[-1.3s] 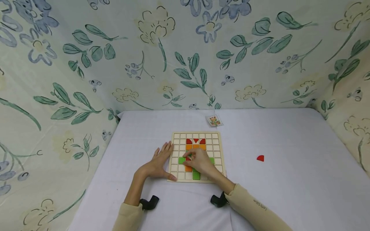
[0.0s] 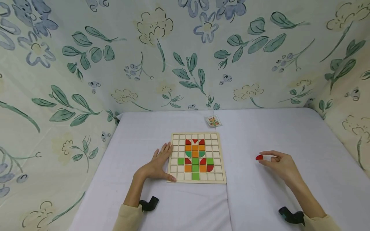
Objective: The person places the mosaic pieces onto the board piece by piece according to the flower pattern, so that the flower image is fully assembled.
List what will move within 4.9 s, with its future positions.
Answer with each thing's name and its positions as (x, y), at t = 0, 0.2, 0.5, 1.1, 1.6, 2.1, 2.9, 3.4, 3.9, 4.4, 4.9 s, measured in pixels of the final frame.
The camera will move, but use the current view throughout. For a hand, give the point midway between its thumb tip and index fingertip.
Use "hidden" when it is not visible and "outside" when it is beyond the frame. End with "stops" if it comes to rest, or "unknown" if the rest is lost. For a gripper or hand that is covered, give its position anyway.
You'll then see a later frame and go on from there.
red quarter-circle mosaic tile: (260, 158) (260, 158) (259, 158) (257, 156) (255, 155) (255, 155) (234, 152) (203, 159) (184, 169) (183, 168) hidden
right hand: (263, 158) (268, 161) (264, 160) (262, 159) (262, 158) (261, 158) (240, 154) (207, 161) (188, 170) (186, 170) unknown

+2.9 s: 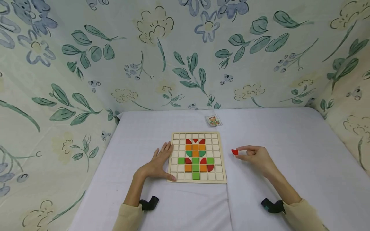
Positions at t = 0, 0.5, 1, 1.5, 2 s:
red quarter-circle mosaic tile: (235, 152) (204, 159) (184, 169) (183, 168) hidden
right hand: (241, 154) (208, 162) (188, 170) (186, 170) unknown

